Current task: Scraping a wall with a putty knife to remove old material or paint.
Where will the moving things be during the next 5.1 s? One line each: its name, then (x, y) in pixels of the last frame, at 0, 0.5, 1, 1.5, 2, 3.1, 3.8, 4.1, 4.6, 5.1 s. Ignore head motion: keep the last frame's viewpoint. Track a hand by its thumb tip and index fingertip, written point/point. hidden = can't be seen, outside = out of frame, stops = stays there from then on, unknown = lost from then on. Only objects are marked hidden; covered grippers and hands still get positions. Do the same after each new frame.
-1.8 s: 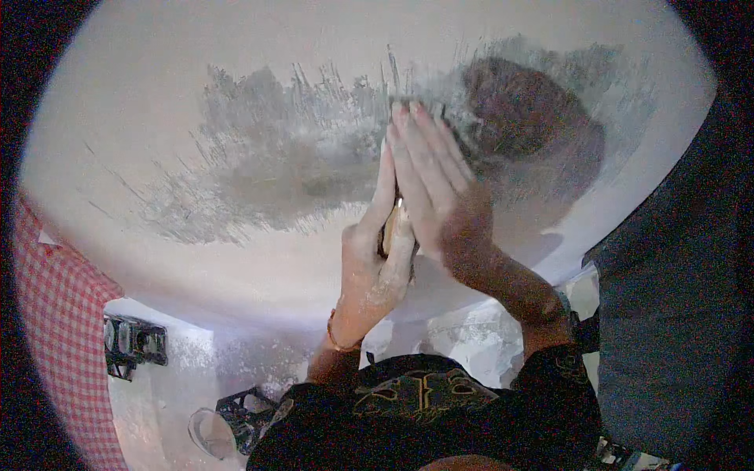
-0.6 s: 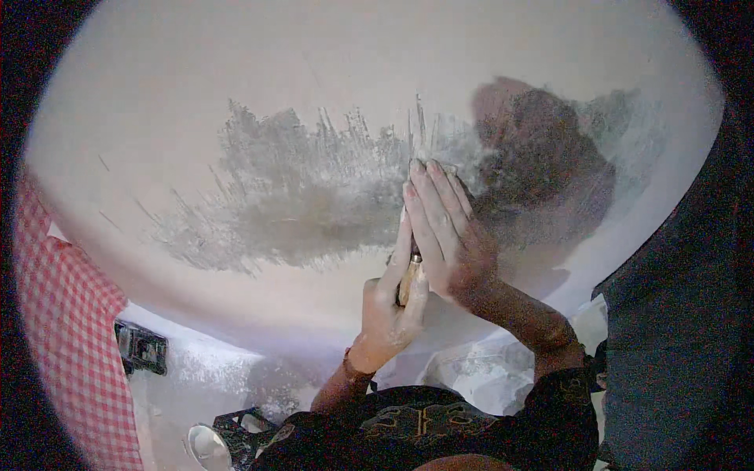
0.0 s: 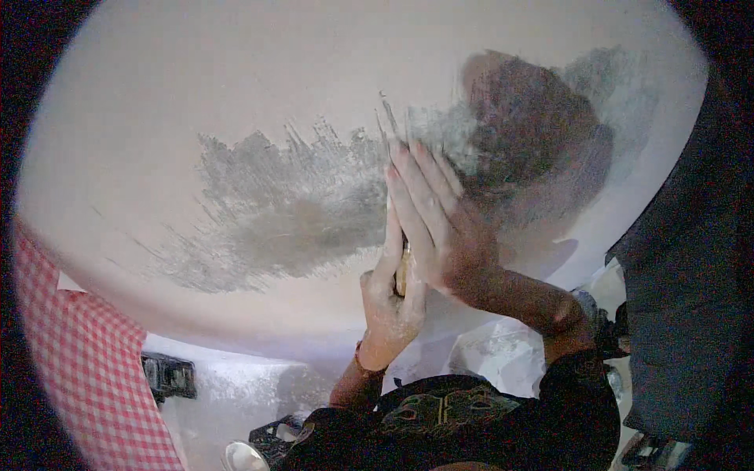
wooden-handled putty knife: (406, 235) (411, 217) (411, 212) (423, 242) (419, 224) (429, 261) (447, 268) (446, 251) (478, 263) (455, 249)
left hand: (424, 255)/(386, 194) (418, 241)/(387, 178) (411, 241)/(378, 195) (422, 239)/(389, 183) (422, 251)/(388, 205) (429, 268)/(410, 225) (451, 281)/(426, 236) (450, 271)/(425, 226) (475, 277)/(451, 238) (461, 272)/(426, 239)
right hand: (401, 214)/(387, 159) (402, 197)/(391, 137) (419, 211)/(399, 158) (420, 211)/(406, 152) (417, 223)/(403, 169) (431, 226)/(424, 180) (441, 240)/(432, 198) (451, 233)/(442, 196) (539, 252)/(541, 231) (514, 251)/(507, 233)

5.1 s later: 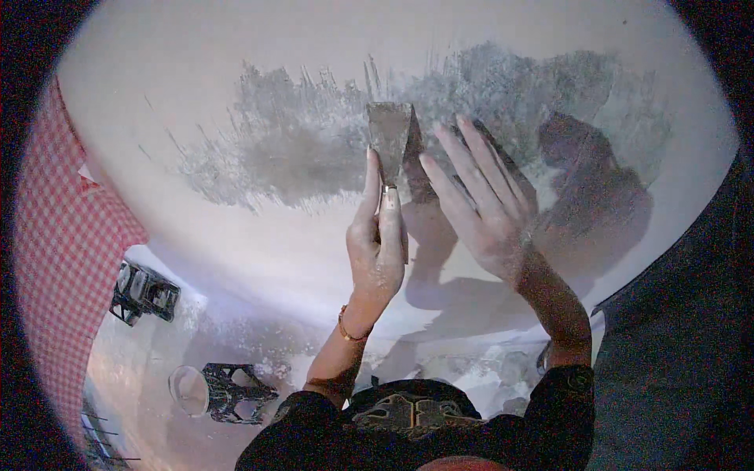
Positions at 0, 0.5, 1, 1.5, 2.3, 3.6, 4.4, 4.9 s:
wooden-handled putty knife: (391, 174) (390, 183) (386, 170) (377, 181) (377, 173) (371, 168) (354, 172) (374, 185)
left hand: (390, 197)/(367, 158) (394, 197)/(381, 159) (392, 193)/(381, 158) (382, 199)/(375, 146) (385, 193)/(373, 138) (372, 181)/(368, 130) (340, 191)/(352, 164) (365, 211)/(373, 204)
right hand: (452, 191)/(438, 160) (402, 174)/(389, 133) (388, 155)/(378, 114) (390, 160)/(395, 118) (388, 150)/(377, 103) (377, 146)/(389, 98) (375, 202)/(368, 172) (390, 232)/(386, 222)

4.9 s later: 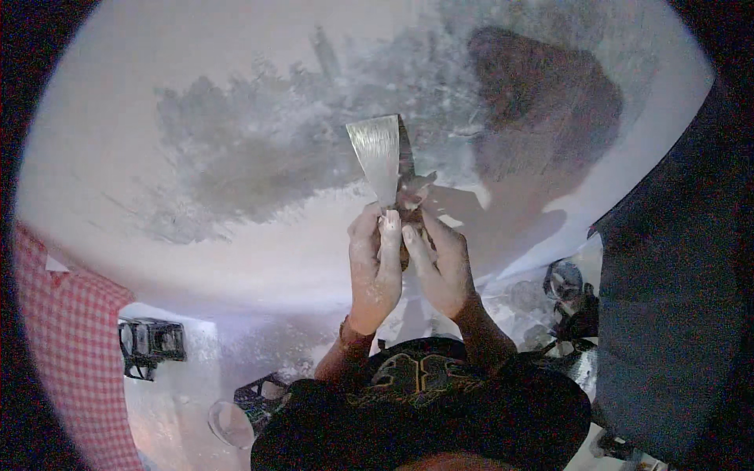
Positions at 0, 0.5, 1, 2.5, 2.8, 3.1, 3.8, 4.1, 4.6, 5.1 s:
wooden-handled putty knife: (386, 191) (459, 197) (499, 218) (492, 199) (480, 213) (481, 197) (471, 191) (468, 192) (454, 171) (416, 158)
left hand: (389, 223)/(391, 211) (474, 206)/(476, 199) (502, 186)/(507, 201) (492, 173)/(497, 191) (492, 186)/(491, 201) (489, 174)/(494, 191) (466, 162)/(467, 197) (472, 165)/(457, 197) (449, 152)/(461, 178) (375, 127)/(410, 154)
right hand: (418, 236)/(408, 224) (466, 255)/(464, 239) (498, 229)/(483, 234) (492, 206)/(485, 221) (474, 222)/(470, 236) (471, 218)/(463, 212) (469, 193)/(459, 174) (467, 200)/(456, 206) (453, 195)/(440, 188) (419, 182)/(397, 182)

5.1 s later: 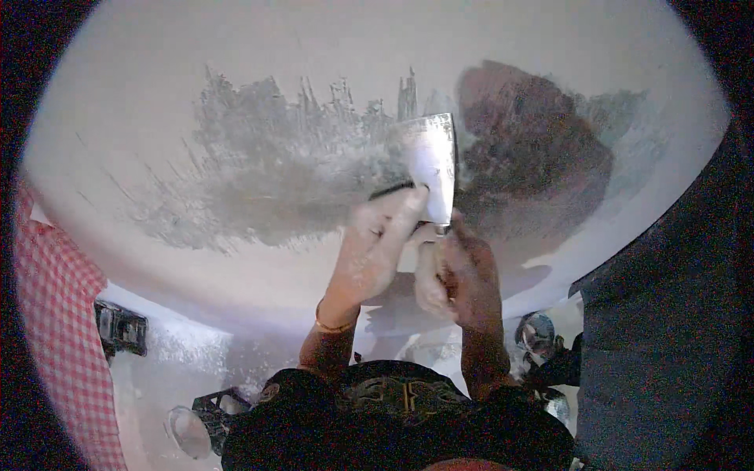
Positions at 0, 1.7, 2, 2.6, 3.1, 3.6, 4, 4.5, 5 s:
wooden-handled putty knife: (439, 212) (404, 219) (397, 233) (405, 249) (362, 293) (328, 308) (336, 304) (263, 257) (235, 236)
left hand: (407, 174)/(433, 206) (391, 160)/(386, 213) (384, 189)/(381, 234) (393, 227)/(400, 250) (346, 277)/(358, 268) (318, 282)/(336, 288) (235, 249)/(260, 247) (240, 268)/(255, 243) (242, 250)/(243, 214)
right hand: (438, 237)/(412, 232) (418, 219)/(410, 270) (412, 228)/(407, 274) (431, 276)/(403, 299) (353, 323)/(365, 288) (334, 316)/(328, 333) (355, 316)/(351, 336) (265, 266)/(279, 232) (250, 257)/(236, 207)

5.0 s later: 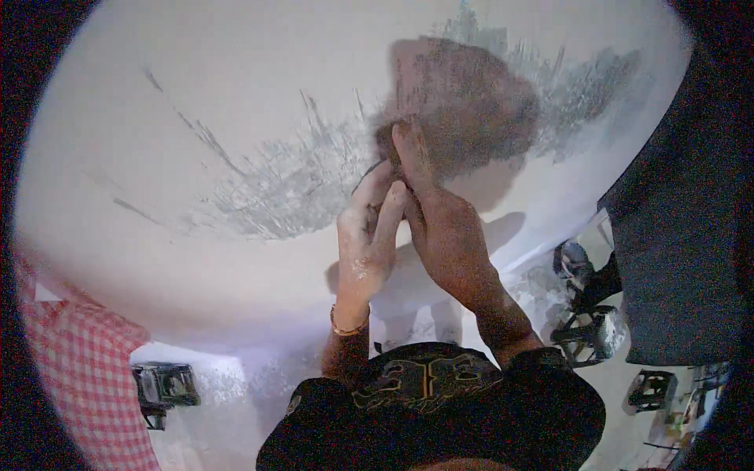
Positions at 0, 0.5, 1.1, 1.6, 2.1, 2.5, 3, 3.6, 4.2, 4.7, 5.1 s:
wooden-handled putty knife: (401, 177) (419, 154) (409, 138) (389, 215) (499, 169) (542, 159) (537, 160) (520, 136) (514, 90) (512, 95) (519, 117)
left hand: (404, 194)/(383, 161) (432, 216)/(410, 172) (361, 168)/(368, 153) (367, 209)/(372, 208) (476, 152)/(472, 156) (528, 144)/(518, 138) (522, 137)/(518, 141) (489, 119)/(492, 129) (471, 110)/(478, 123) (474, 96)/(487, 119) (507, 89)/(505, 120)
right hand: (415, 200)/(409, 140) (428, 177)/(420, 115) (411, 171)/(399, 112) (389, 228)/(383, 179) (497, 197)/(508, 154) (539, 191)/(548, 160) (532, 196)/(541, 156) (523, 167)/(528, 128) (534, 126)/(526, 90) (526, 130)/(520, 90) (529, 153)/(534, 109)

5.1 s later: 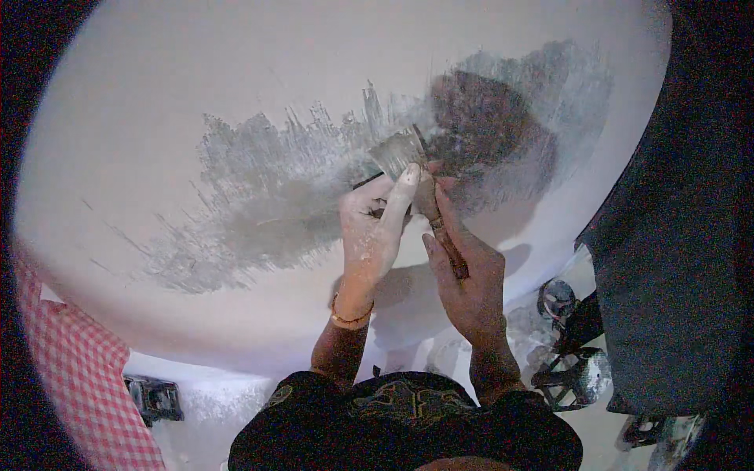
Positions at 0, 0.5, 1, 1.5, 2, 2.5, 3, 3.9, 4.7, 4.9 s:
wooden-handled putty knife: (426, 203) (402, 223) (382, 198) (382, 202) (377, 200) (374, 188) (379, 209) (367, 186) (381, 270) (380, 262)
left hand: (411, 172)/(413, 206) (382, 168)/(412, 173) (359, 150)/(393, 154) (355, 141)/(392, 150) (345, 128)/(390, 137) (352, 155)/(386, 169) (350, 151)/(392, 160) (328, 135)/(379, 148) (363, 240)/(373, 242) (369, 248)/(362, 252)
right hand: (437, 243)/(445, 191) (415, 252)/(412, 210) (392, 247)/(398, 217) (385, 241)/(388, 213) (387, 236)/(394, 224) (385, 240)/(387, 229) (400, 241)/(390, 196) (390, 221)/(384, 180) (396, 292)/(389, 261) (388, 299)/(382, 286)

